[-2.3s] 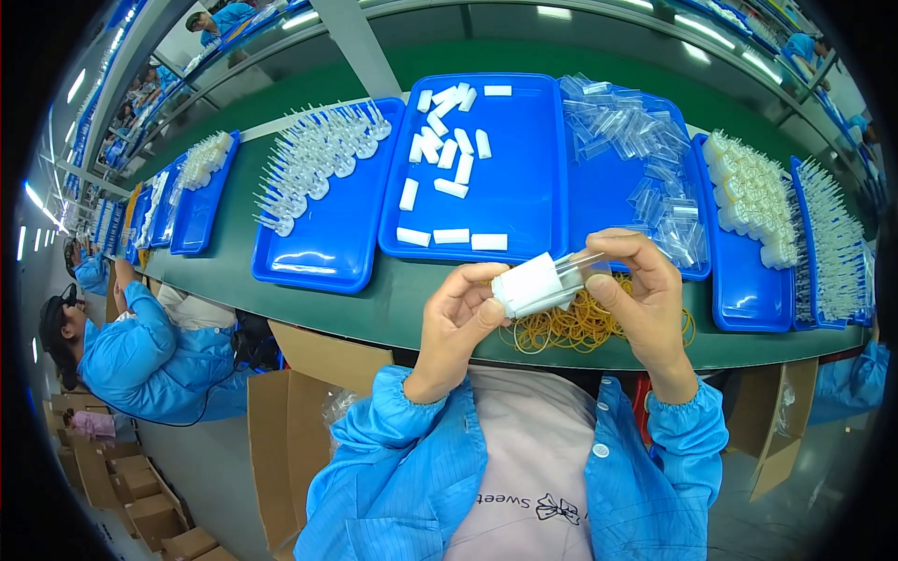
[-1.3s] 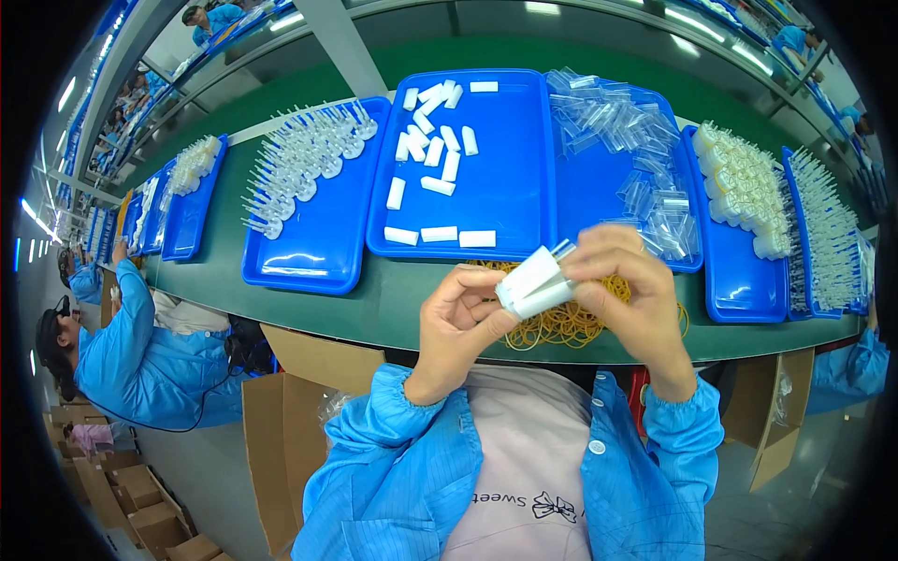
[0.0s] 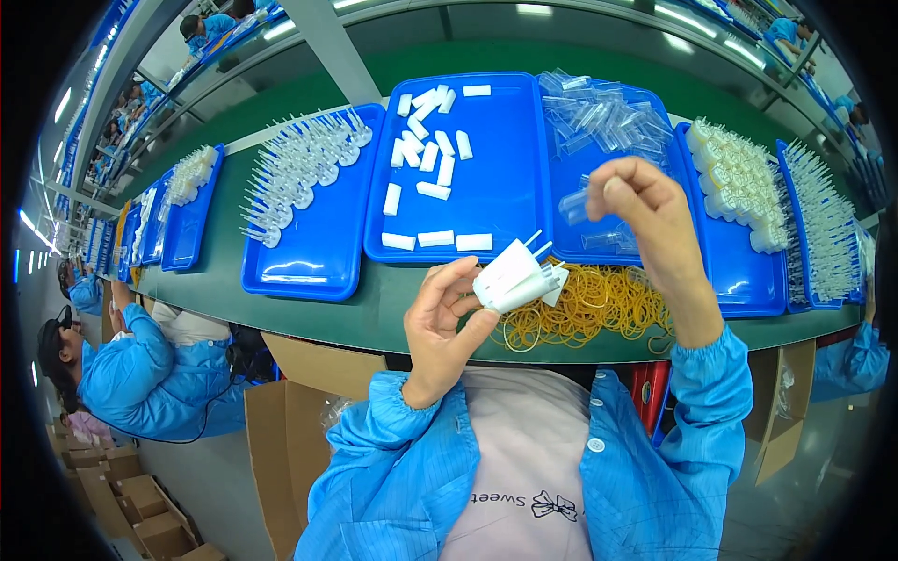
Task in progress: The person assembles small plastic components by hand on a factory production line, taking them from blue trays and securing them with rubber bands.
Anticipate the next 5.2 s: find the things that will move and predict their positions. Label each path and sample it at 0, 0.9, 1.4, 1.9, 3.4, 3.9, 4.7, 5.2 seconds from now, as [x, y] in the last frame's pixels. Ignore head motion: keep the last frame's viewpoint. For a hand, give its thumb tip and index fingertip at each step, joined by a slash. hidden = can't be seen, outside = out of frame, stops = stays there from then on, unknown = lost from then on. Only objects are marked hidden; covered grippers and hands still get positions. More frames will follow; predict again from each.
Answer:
white segmented plastic assembly: [514, 279] [531, 303] [524, 311] [522, 309] [531, 283] [535, 290] [529, 304] [528, 298]
clear plastic cover: [579, 205] [563, 275] [549, 289] [545, 297] [556, 281] [560, 267] hidden hidden
left hand: [493, 314]/[470, 258] [516, 335]/[516, 291] [522, 332]/[522, 305] [513, 332]/[510, 312] [480, 296]/[508, 254] [535, 334]/[526, 265] [545, 350]/[529, 276] [534, 331]/[523, 271]
right hand: [606, 185]/[590, 182] [576, 269]/[578, 246] [563, 282]/[565, 265] [563, 292]/[565, 274] [575, 281]/[581, 261] [538, 347]/[584, 260] [535, 328]/[550, 267] [535, 329]/[545, 271]

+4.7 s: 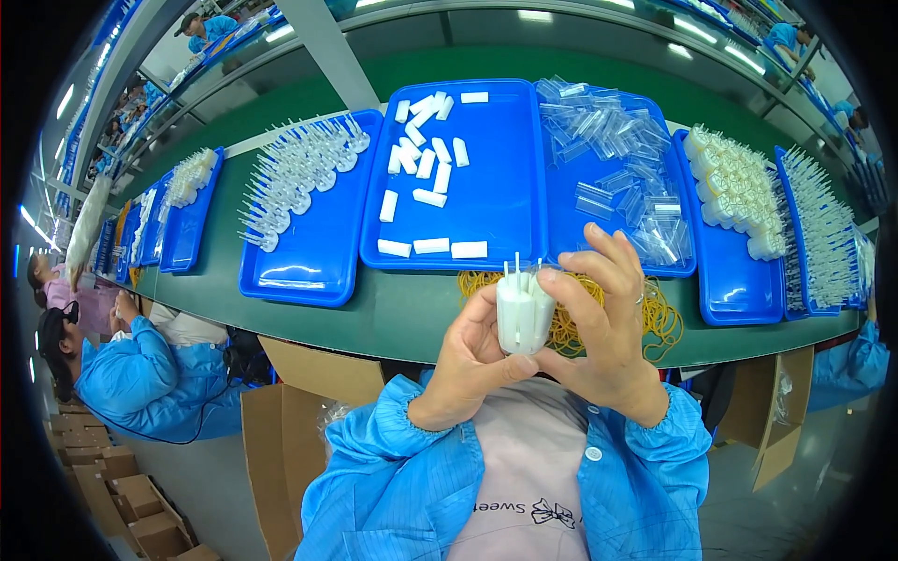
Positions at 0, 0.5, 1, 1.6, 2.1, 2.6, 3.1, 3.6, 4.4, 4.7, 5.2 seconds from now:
white segmented plastic assembly: [523, 313] [523, 306] [502, 283] [503, 278] [505, 294] [506, 305] [509, 301] [509, 298] [529, 304] [534, 313] [547, 334]
clear plastic cover: hidden hidden hidden [582, 172] [560, 260] [551, 290] [543, 291] [539, 293] [582, 309] [576, 332] [562, 354]
left hand: [538, 359]/[524, 285] [528, 339]/[519, 280] [496, 298]/[504, 260] [481, 289]/[495, 250] [511, 325]/[491, 265] [517, 330]/[502, 280] [514, 323]/[503, 283] [514, 326]/[511, 280] [507, 332]/[499, 285] [506, 340]/[498, 291] [522, 368]/[514, 315]
right hand: [530, 336]/[544, 276] [529, 337]/[540, 280] [602, 187]/[602, 178] [574, 180]/[584, 145] [544, 280]/[565, 223] [535, 314]/[560, 274] [555, 305]/[567, 266] [556, 310]/[563, 288] [598, 318]/[609, 305] [592, 339]/[604, 331] [574, 360]/[588, 352]

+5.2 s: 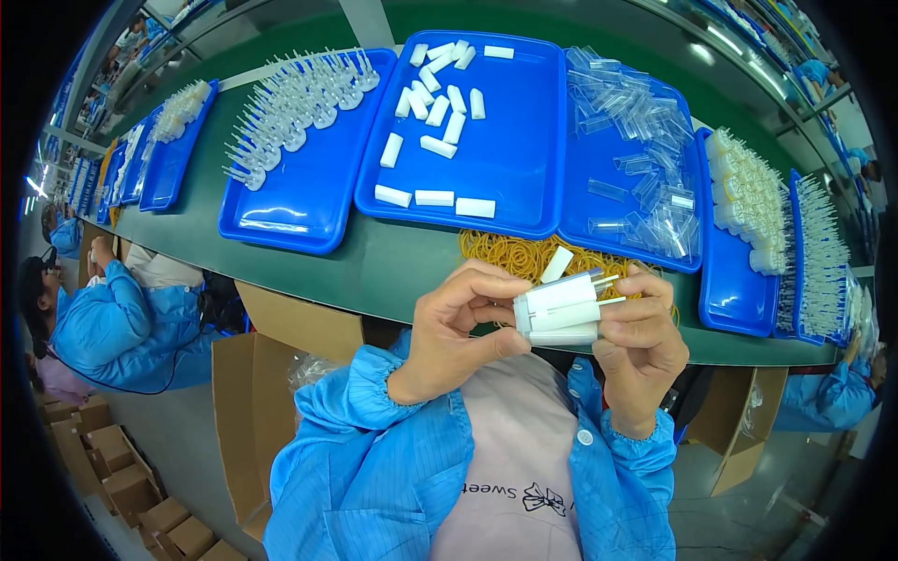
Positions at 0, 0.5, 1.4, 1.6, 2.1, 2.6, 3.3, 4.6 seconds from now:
white segmented plastic assembly: [558, 311] [539, 266] [540, 265] [536, 265] [534, 272] [536, 274] [554, 304] [549, 311]
clear plastic cover: hidden hidden [629, 227] [622, 231] [607, 255] [592, 260] [581, 291] hidden
left hand: [527, 345]/[524, 286] [510, 290]/[505, 234] [510, 294]/[505, 241] [508, 299]/[499, 244] [514, 311]/[499, 250] [508, 311]/[534, 272] [533, 291]/[552, 262] [499, 262]/[576, 291]
right hand: [584, 343]/[600, 337] [616, 245]/[613, 236] [647, 238]/[653, 184] [631, 244]/[634, 198] [620, 265]/[628, 219] [604, 270]/[613, 228] [599, 302]/[598, 261] [544, 343]/[552, 277]

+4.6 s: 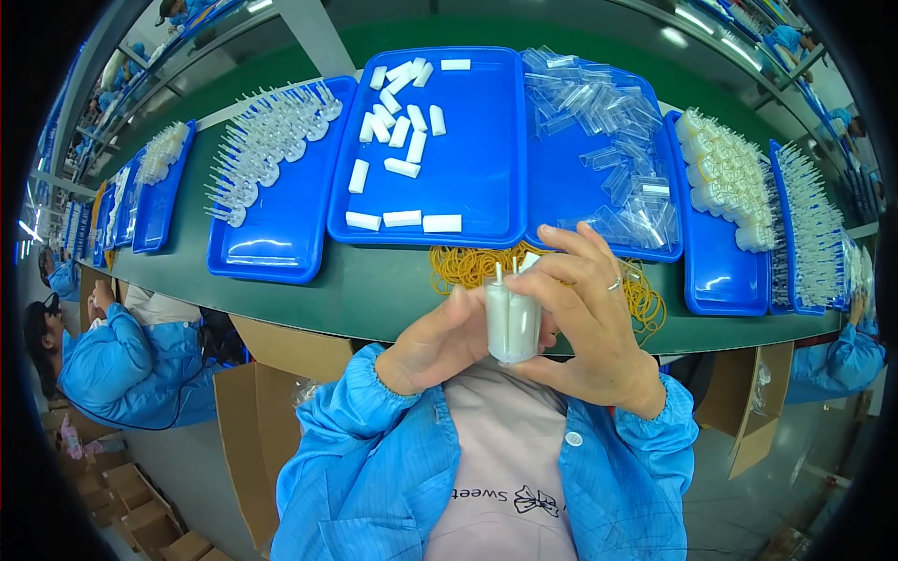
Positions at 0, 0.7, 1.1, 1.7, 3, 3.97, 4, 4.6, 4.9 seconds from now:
white segmented plastic assembly: [514, 321] [509, 330] [481, 304] [494, 317] [481, 320] [545, 375] [541, 373] [499, 321] [515, 348]
yellow rubber band: hidden hidden hidden [636, 339] [637, 342] hidden hidden [549, 346] [514, 345]
left hand: [454, 278]/[545, 297] [484, 268]/[550, 297] [518, 348]/[537, 257] [532, 339]/[524, 308] [524, 344]/[522, 300] [543, 381]/[561, 362] [541, 379]/[559, 359] [458, 296]/[549, 268] [505, 347]/[522, 261]
right hand: [516, 352]/[509, 288] [513, 362]/[507, 298] [576, 330]/[602, 262] [650, 298]/[652, 275] [642, 337]/[645, 334] [583, 379]/[587, 368] [559, 391]/[564, 377] [668, 406]/[651, 390] [553, 380]/[561, 288]

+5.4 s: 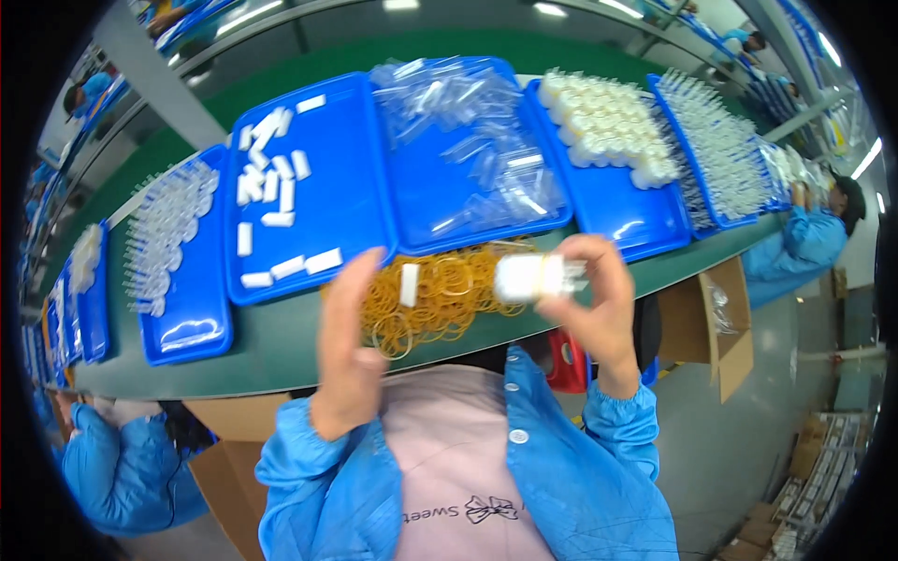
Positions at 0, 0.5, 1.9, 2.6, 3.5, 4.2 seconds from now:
white segmented plastic assembly: [530, 278] [643, 173] [656, 179] stops
white plastic wedge piece: [408, 285] [408, 285] [414, 272] [449, 246] [433, 267] [405, 317]
white pronged plastic base: hidden hidden [168, 259] [193, 273] [376, 353] [383, 339]
left hand: [370, 352]/[375, 260] [268, 309]/[283, 270] [185, 253]/[178, 240] [185, 301]/[186, 288] [356, 366]/[360, 348] [378, 350]/[366, 304]
right hand: [542, 294]/[562, 254] [636, 173]/[655, 154] [437, 263]/[420, 257] [477, 235]/[462, 232] [447, 253]/[433, 254] [424, 296]/[407, 286]

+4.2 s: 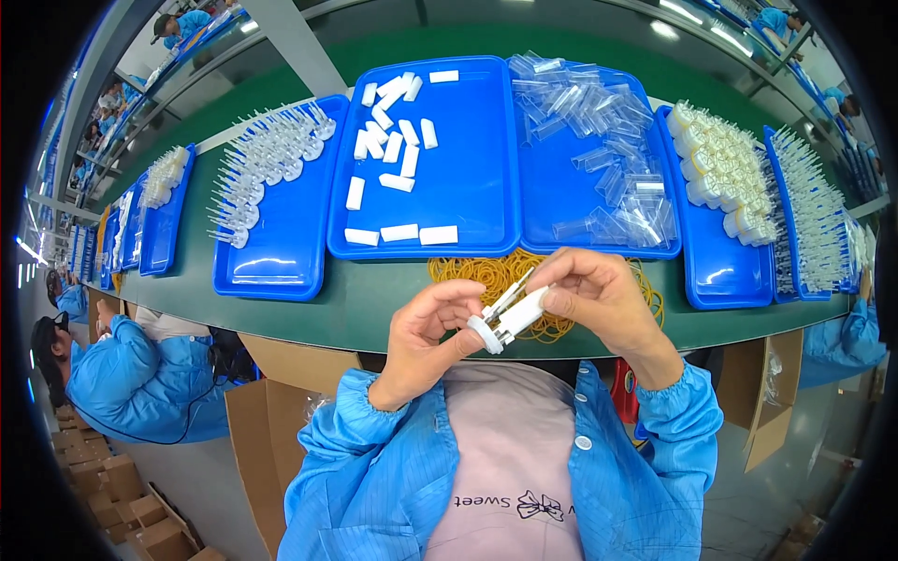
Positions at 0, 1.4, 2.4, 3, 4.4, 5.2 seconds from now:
white plastic wedge piece: [522, 313] [325, 313] [366, 317] [440, 287] [511, 344] [509, 334]
white pronged plastic base: [490, 328] [328, 337] [362, 340] [432, 304] [487, 343] [493, 336]
handful of white plastic wedge pieces: [418, 233] [371, 222] [448, 225] [500, 261] [540, 299] [532, 302]
left hand: [483, 338]/[481, 289] [322, 354]/[310, 332] [354, 354]/[343, 331] [424, 311]/[421, 287] [460, 369]/[491, 357] [466, 363]/[495, 350]
right hand: [544, 297]/[529, 283] [387, 259]/[376, 241] [437, 238]/[447, 224] [488, 271]/[489, 250] [526, 270]/[533, 287] [537, 288]/[530, 285]

